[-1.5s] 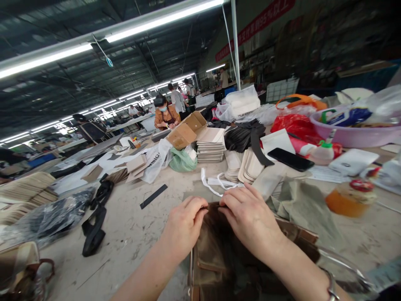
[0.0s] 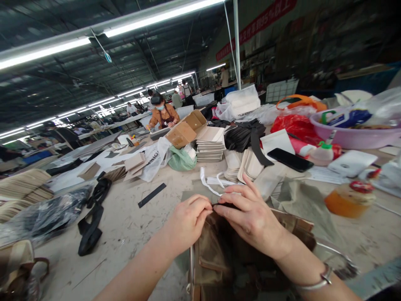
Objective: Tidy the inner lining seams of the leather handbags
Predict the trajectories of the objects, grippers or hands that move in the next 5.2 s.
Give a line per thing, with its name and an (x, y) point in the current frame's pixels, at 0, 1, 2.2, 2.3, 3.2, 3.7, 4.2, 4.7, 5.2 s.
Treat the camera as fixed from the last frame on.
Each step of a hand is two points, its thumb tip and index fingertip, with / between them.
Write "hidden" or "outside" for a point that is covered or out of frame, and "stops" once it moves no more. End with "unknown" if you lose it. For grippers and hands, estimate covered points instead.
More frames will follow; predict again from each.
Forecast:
brown leather handbag: (241, 263) (244, 264) (251, 259) (251, 260) (252, 259) (251, 259) (252, 257) (251, 257) (254, 252)
left hand: (207, 209)/(211, 213) (209, 208)/(214, 206) (217, 209)/(218, 210) (218, 215)/(219, 212) (219, 208)/(218, 201) (221, 208)/(225, 206) (222, 209)/(223, 209) (223, 209)/(226, 208) (219, 205)/(223, 208)
right hand: (226, 213)/(215, 209) (226, 209)/(218, 212) (236, 209)/(224, 207) (235, 207)/(225, 208) (237, 207)/(234, 212) (235, 204)/(234, 209) (238, 206)/(236, 211) (238, 207)/(237, 211) (239, 210)/(232, 189)

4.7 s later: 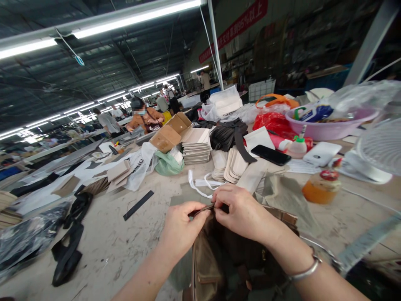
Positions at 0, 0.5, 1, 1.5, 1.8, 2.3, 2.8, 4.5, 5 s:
brown leather handbag: (235, 259) (237, 254) (236, 256) (238, 258) (236, 254) (238, 257) (239, 258) (223, 285) (136, 268)
left hand: (207, 213)/(210, 211) (203, 209)/(208, 212) (203, 211)/(207, 212) (207, 208)/(209, 212) (205, 207)/(209, 203) (206, 203)/(207, 213) (209, 202)/(207, 213) (183, 217)/(169, 235) unknown
right hand: (221, 209)/(220, 214) (222, 213)/(213, 191) (216, 204)/(213, 206) (217, 213)/(208, 194) (230, 205)/(229, 206) (228, 205)/(227, 207) (234, 214)/(234, 206) (258, 244)/(239, 221) (246, 287)/(222, 237)

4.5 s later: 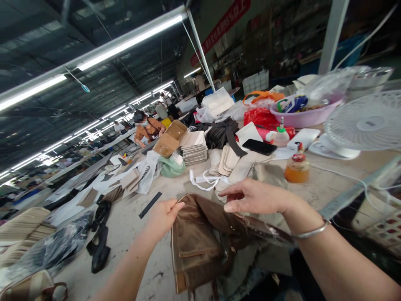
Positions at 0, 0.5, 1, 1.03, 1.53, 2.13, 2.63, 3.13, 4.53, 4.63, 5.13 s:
brown leather handbag: (210, 241) (151, 235) (179, 265) (190, 252) (190, 250) (190, 266) (187, 270) (172, 269) (187, 257) stops
right hand: (226, 208)/(220, 199) (220, 235)/(210, 212) (208, 295)/(206, 240) (211, 291)/(209, 236) (203, 280)/(216, 231) outside/(226, 254) outside/(229, 280) (171, 262)/(154, 266) (181, 224)/(189, 224) (181, 222)/(188, 222) (181, 219)/(189, 218)

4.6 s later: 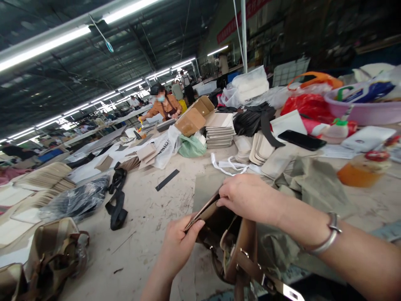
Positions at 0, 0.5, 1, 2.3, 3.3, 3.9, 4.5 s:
brown leather handbag: (229, 238) (228, 240) (230, 237) (232, 235) (233, 237) (235, 236) (238, 231)
left hand: (201, 222)/(205, 221) (201, 220)/(204, 226) (200, 219)/(203, 228) (201, 219)/(202, 228) (200, 215)/(203, 210) (202, 220)/(206, 214) (210, 195)/(209, 201)
right hand: (221, 200)/(227, 202) (219, 197)/(227, 199) (220, 195)/(230, 198) (219, 196)/(223, 189) (222, 197)/(226, 197) (222, 195)/(226, 196) (234, 194)/(234, 185)

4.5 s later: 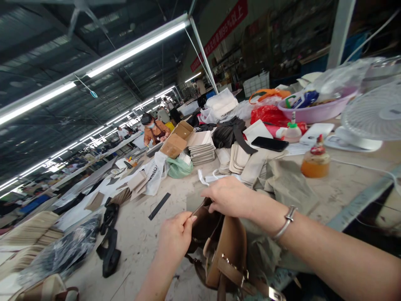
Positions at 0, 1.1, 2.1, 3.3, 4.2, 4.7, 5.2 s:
brown leather handbag: (219, 247) (217, 244) (221, 243) (221, 260) (229, 259) stops
left hand: (192, 216)/(194, 221) (201, 202)/(204, 207) (202, 195)/(203, 203) (177, 231)/(174, 246) (218, 230)/(223, 233) (217, 232)/(227, 228) (215, 231)/(219, 228)
right hand: (210, 210)/(210, 202) (212, 197)/(207, 179) (233, 208)/(224, 197) (270, 220)/(244, 216) (247, 226)/(238, 228) (247, 226)/(230, 221) (251, 226)/(233, 229)

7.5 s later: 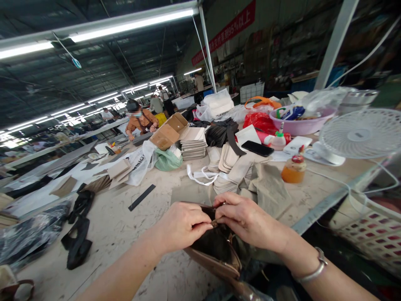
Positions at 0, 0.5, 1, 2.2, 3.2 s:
brown leather handbag: (214, 247) (215, 243) (216, 241) (208, 247) (209, 241)
left hand: (211, 226)/(210, 227) (205, 213)/(205, 221) (206, 205)/(205, 213) (203, 205)/(202, 212) (198, 202)/(197, 208)
right hand: (225, 217)/(218, 224) (224, 215)/(220, 190) (220, 211)/(215, 209) (212, 226)/(209, 195) (212, 202)/(210, 206)

